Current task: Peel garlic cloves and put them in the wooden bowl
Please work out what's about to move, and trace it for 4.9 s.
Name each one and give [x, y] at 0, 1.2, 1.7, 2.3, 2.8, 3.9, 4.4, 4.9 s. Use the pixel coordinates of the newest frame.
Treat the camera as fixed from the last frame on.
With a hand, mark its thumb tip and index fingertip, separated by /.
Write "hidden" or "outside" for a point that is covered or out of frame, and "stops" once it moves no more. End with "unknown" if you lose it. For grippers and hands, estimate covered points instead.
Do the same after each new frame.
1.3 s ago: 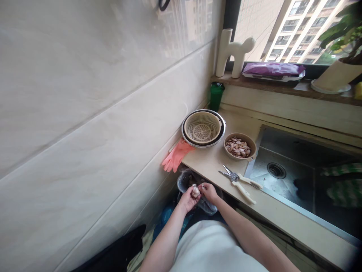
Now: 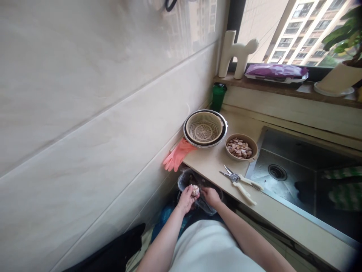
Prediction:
garlic bulb: [195, 190] [194, 186] [205, 182] [234, 164] [249, 150] [239, 153] [215, 178] [194, 238]
left hand: [193, 184]/[195, 187] [196, 184]/[195, 187] [208, 179]/[207, 184] [239, 157]/[235, 163] [252, 139]/[247, 145] [239, 144]/[238, 150] [209, 167]/[213, 172] [188, 238]/[187, 236]

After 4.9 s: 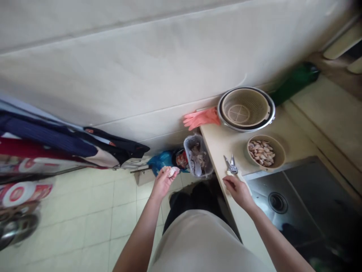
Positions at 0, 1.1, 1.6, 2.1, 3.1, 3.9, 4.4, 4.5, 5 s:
garlic bulb: [173, 172] hidden hidden [173, 224] [235, 149] [262, 145] [223, 150] [214, 150] [202, 156]
left hand: [169, 169]/[169, 169] [159, 216]/[162, 214] [164, 207]/[166, 206] [174, 218]/[178, 219] [243, 157]/[237, 151] [272, 152]/[263, 147] [225, 159]/[224, 149] [215, 160]/[216, 150] [204, 162]/[204, 156]
right hand: [225, 182]/[223, 182] [176, 202]/[175, 198] [175, 205]/[176, 207] [212, 193]/[215, 196] [237, 150]/[236, 154] [274, 149]/[269, 146] [224, 152]/[225, 149] [214, 153]/[214, 150] [205, 154]/[203, 156]

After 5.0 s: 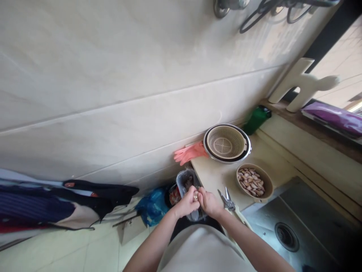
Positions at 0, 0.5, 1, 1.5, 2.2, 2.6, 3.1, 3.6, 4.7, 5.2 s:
garlic bulb: [196, 196] [195, 195] [189, 199] [196, 194] [193, 193] [194, 192] [193, 193] [192, 192] [194, 188] [193, 192]
left hand: [199, 204]/[198, 196] [198, 199]/[197, 193] [194, 193]/[193, 194] [199, 194]/[196, 192] [197, 201]/[195, 195] [198, 198]/[196, 193] [197, 198]/[195, 190] [196, 197]/[194, 191] [200, 191]/[198, 185] [197, 195]/[195, 191]

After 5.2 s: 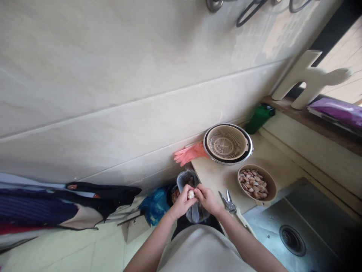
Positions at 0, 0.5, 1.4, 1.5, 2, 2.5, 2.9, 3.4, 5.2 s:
left hand: [196, 198]/[194, 193] [194, 191]/[195, 185] [197, 198]/[197, 190] [197, 198]/[198, 189] [196, 199]/[196, 190] [197, 201]/[197, 191] [196, 207]/[197, 189] [194, 199]/[191, 194] [195, 196]/[191, 189]
right hand: [196, 189]/[198, 196] [254, 182]/[253, 184] [197, 194]/[196, 191] [196, 194]/[195, 192] [194, 192]/[195, 192] [196, 190]/[197, 196] [193, 191]/[197, 197] [192, 194]/[194, 198] [254, 179]/[252, 179]

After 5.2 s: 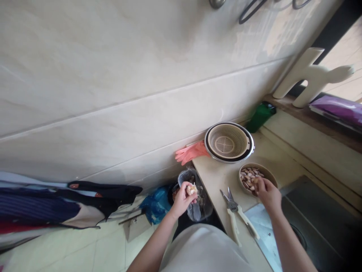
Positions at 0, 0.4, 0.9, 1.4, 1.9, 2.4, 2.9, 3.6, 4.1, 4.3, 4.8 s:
garlic bulb: [192, 190] [195, 193] [196, 194] [195, 189] [196, 193] [188, 192] [185, 192] [209, 186] [258, 182] [262, 179] [265, 178]
left hand: [197, 194]/[192, 187] [200, 196]/[198, 187] [199, 195]/[199, 190] [199, 193]/[198, 183] [198, 197]/[198, 192] [187, 189]/[188, 194] [183, 186]/[186, 187] [209, 186]/[210, 183] [260, 179]/[257, 177] [264, 178]/[259, 175] [270, 177]/[262, 177]
right hand: [255, 177]/[252, 177] [199, 196]/[195, 191] [196, 195]/[196, 197] [244, 183]/[246, 181] [195, 190]/[197, 195] [190, 188]/[188, 194] [193, 187]/[191, 194] [209, 185]/[207, 187] [260, 183]/[257, 186] [265, 183]/[261, 183] [266, 178]/[263, 178]

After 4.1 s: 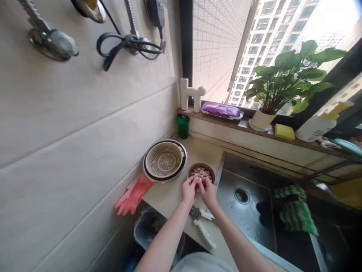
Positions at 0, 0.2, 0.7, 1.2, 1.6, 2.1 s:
garlic bulb: [199, 180] [200, 175] [202, 173] hidden hidden hidden
wooden bowl of garlic cloves: [201, 175] [201, 175] [201, 175] [201, 175] [203, 178] outside
left hand: [198, 177]/[197, 176] [200, 175]/[197, 173] [203, 170]/[200, 174] [190, 179]/[190, 176] [189, 231]/[185, 228] outside
right hand: [199, 180]/[200, 184] [202, 177]/[202, 179] [202, 173]/[202, 174] [217, 177]/[216, 177] [214, 186]/[219, 188] outside

